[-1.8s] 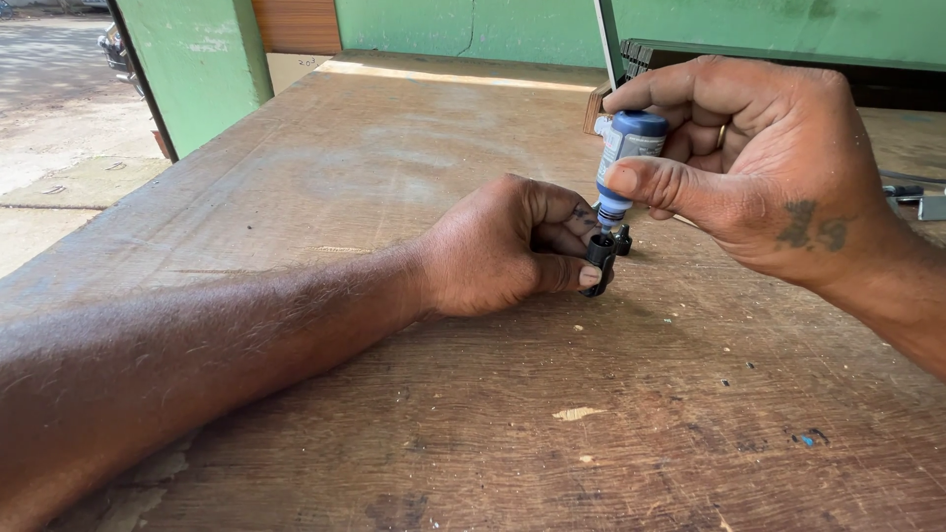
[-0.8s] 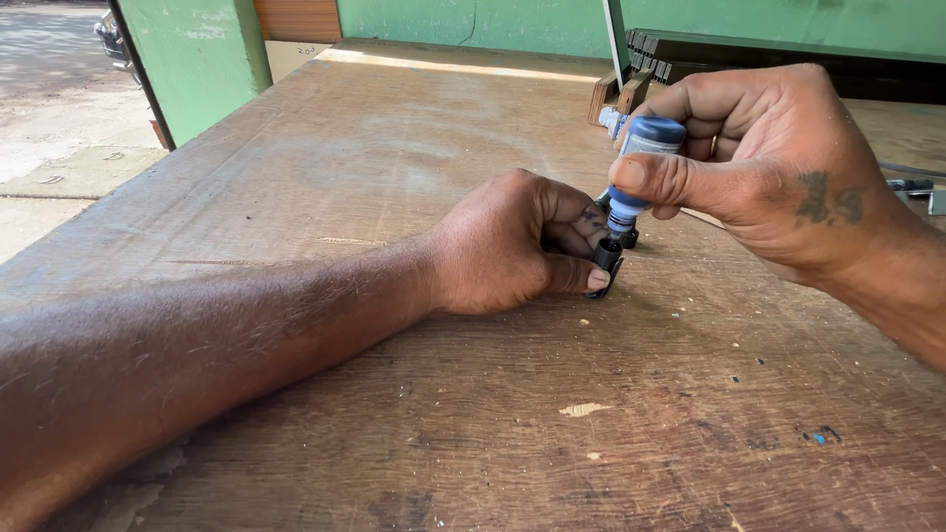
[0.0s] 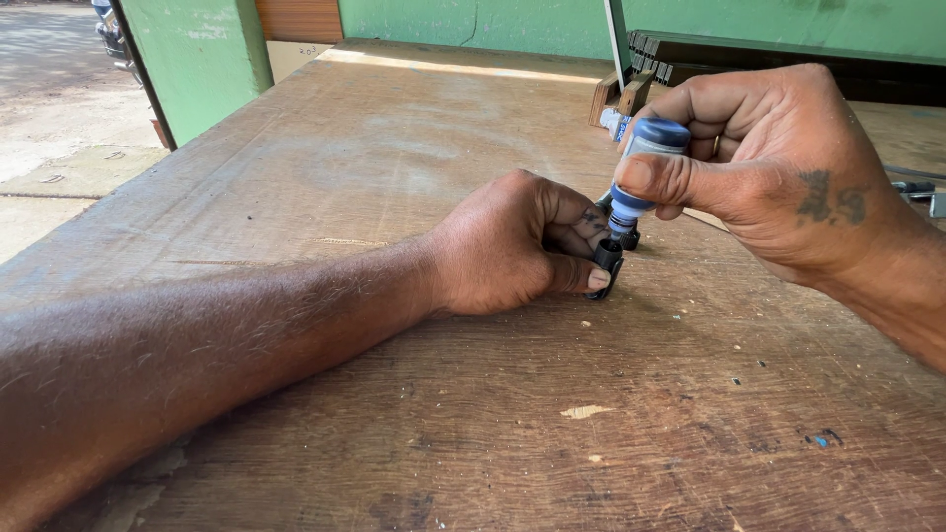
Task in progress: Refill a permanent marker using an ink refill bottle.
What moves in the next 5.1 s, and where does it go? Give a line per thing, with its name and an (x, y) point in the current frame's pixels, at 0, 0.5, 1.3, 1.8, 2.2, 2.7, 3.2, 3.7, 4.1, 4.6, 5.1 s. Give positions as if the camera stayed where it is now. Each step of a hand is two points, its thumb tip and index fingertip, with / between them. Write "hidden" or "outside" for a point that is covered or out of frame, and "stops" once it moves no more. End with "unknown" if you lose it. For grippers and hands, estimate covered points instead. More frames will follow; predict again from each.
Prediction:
blue ink refill bottle: (645, 167) (641, 168) (642, 167) (648, 163) (668, 137) (623, 171) (601, 186) (599, 191) (583, 247) (569, 251) (569, 251)
black marker cap and tip section: (606, 267) (603, 270) (604, 266) (604, 261) (567, 183) (555, 135) (560, 81) (567, 131) (541, 92) (546, 113) (557, 116)
marker barrel with blue and grey label: hidden hidden hidden hidden (604, 200) (604, 200) (604, 200) (604, 200) (604, 200) (604, 200) (668, 66)
left hand: (602, 287)/(602, 262) (602, 287)/(599, 266) (601, 284)/(604, 262) (602, 279)/(600, 258) (574, 209)/(571, 193) (536, 126)/(559, 106) (567, 129)/(580, 100) (560, 122)/(574, 99) (546, 112)/(537, 97) (547, 127)/(541, 115) (560, 141)/(554, 127)
right hand: (625, 180)/(628, 151) (621, 187)/(618, 138) (639, 175)/(621, 124) (647, 172)/(624, 123) (658, 163)/(657, 120) (614, 203)/(618, 148) (601, 221)/(593, 156) (599, 223)/(596, 165) (592, 269)/(585, 228) (692, 179)/(646, 154) (672, 97)/(679, 75)

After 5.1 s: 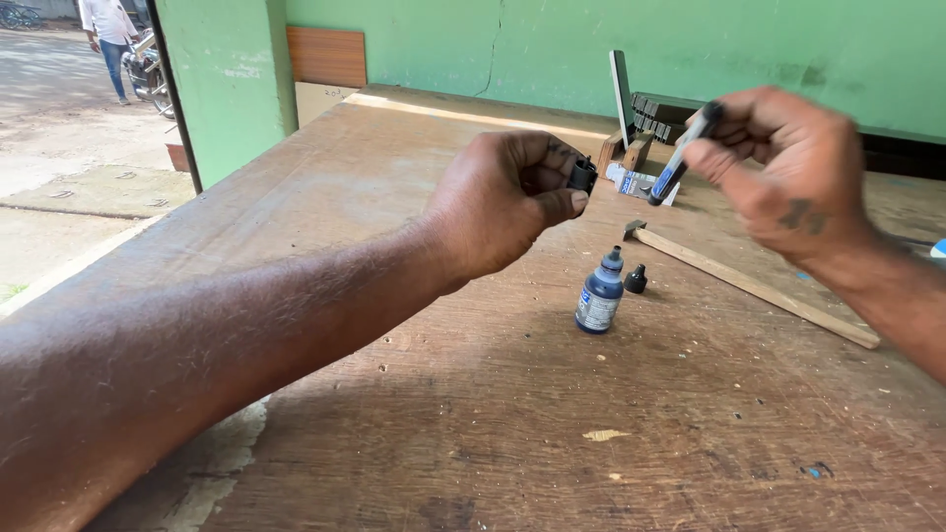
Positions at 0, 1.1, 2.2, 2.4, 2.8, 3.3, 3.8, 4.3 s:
black marker cap and tip section: (581, 179) (560, 181) (559, 180) (567, 180) (576, 176) (580, 175) (579, 176) hidden
marker barrel with blue and grey label: (684, 152) (671, 157) (675, 188) (668, 193) (687, 189) (656, 192) (677, 199) (502, 155)
left hand: (583, 201)/(578, 188) (575, 195)/(574, 184) (590, 189)/(580, 190) (597, 189)/(588, 186) (602, 183)/(596, 177) (602, 183)/(594, 179) (609, 186)/(608, 176) (526, 53)/(509, 70)
right hand: (681, 165)/(687, 147) (717, 148)/(706, 128) (670, 197)/(663, 185) (689, 179)/(666, 181) (684, 191)/(673, 171) (681, 185)/(659, 176) (657, 198)/(663, 171) (685, 226)/(677, 205)

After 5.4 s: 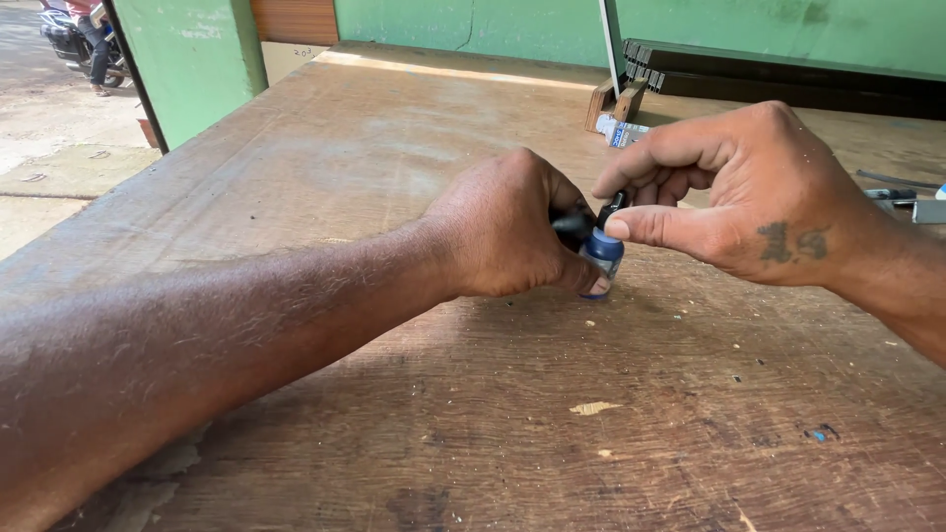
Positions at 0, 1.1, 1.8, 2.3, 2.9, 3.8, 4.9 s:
blue ink refill bottle: (600, 263) (639, 245) (633, 243) (646, 252) (670, 218) (662, 215) (662, 215)
black marker cap and tip section: (571, 225) (575, 221) (538, 210) (562, 231) (516, 73) (505, 48) (564, 128)
small black ink bottle cap: (612, 211) (653, 207) (646, 193) hidden hidden (674, 176) (674, 176)
DOMS ink refill carton: (624, 133) (624, 133) (624, 133) (624, 133) (624, 133) (667, 53) (655, 126)
left hand: (597, 297)/(567, 256) (609, 291)/(573, 258) (577, 282)/(536, 256) (608, 294)/(578, 253) (554, 74)/(567, 108) (566, 58)/(539, 58) (633, 162)/(619, 19)
right hand: (620, 230)/(607, 197) (623, 232)/(620, 210) (591, 223)/(611, 201) (612, 237)/(616, 216) (680, 180)/(673, 163) (678, 110)/(662, 83) (680, 134)/(690, 61)

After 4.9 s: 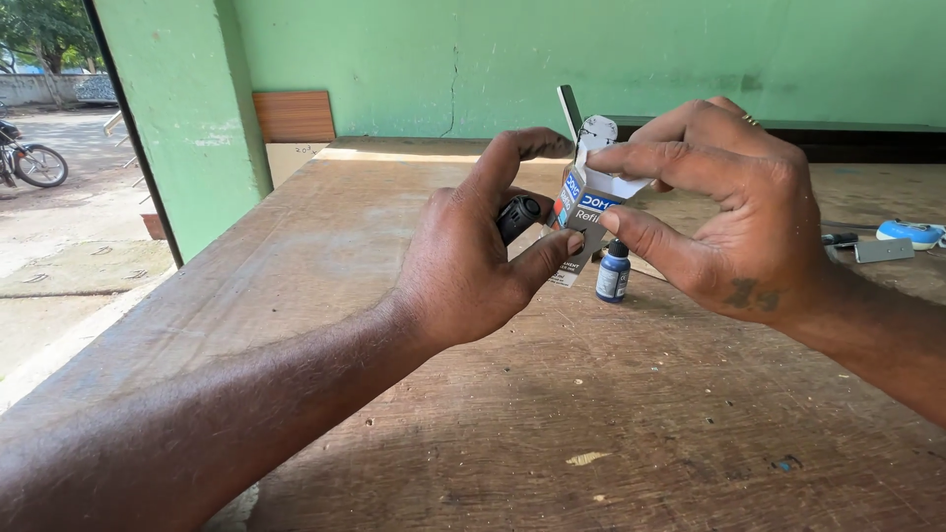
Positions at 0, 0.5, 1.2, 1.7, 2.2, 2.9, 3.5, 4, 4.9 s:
blue ink refill bottle: (612, 276) (612, 276) (594, 205) (584, 190) (569, 209) hidden hidden hidden hidden
black marker cap and tip section: (517, 216) (504, 219) (514, 239) (508, 225) (513, 232) (520, 242) (531, 247) stops
small black ink bottle cap: (618, 247) (618, 247) (636, 179) (601, 169) (572, 192) hidden hidden hidden hidden
DOMS ink refill carton: (585, 214) (561, 227) (556, 254) (565, 247) (560, 258) (546, 282) (558, 283) stops
left hand: (576, 240)/(550, 134) (551, 241)/(558, 161) (546, 266)/(549, 194) (555, 254)/(542, 175) (557, 256)/(526, 163) (542, 274)/(533, 226) (559, 276)/(543, 213) (557, 271)/(533, 209) (559, 276)/(543, 216)
right hand: (609, 216)/(607, 163) (607, 245)/(601, 200) (624, 193)/(628, 172) (594, 205)/(594, 144) (593, 228)/(588, 166) (577, 264)/(568, 229) (581, 206)/(563, 196) (575, 234)/(566, 214) (583, 236)/(570, 211)

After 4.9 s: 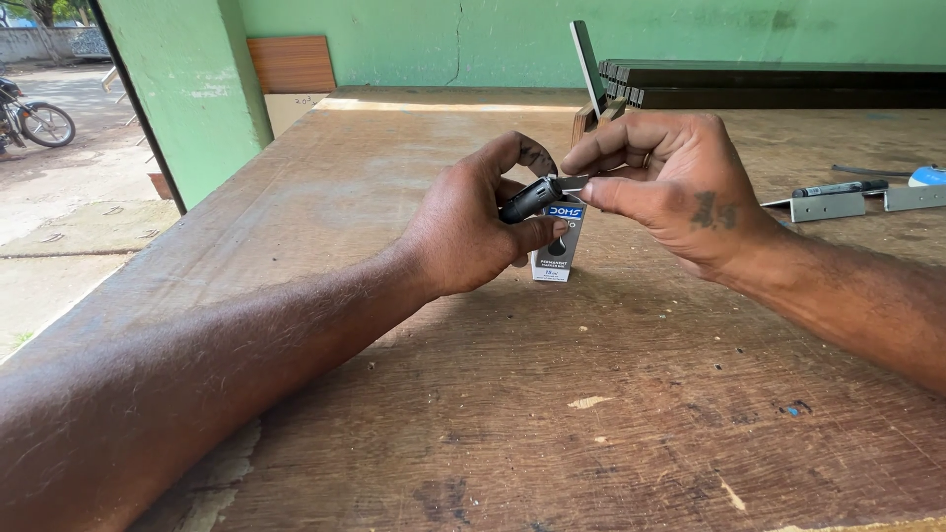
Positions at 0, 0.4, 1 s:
right hand: (585, 192)/(573, 167) (577, 190)/(569, 174) (620, 159)/(615, 130)

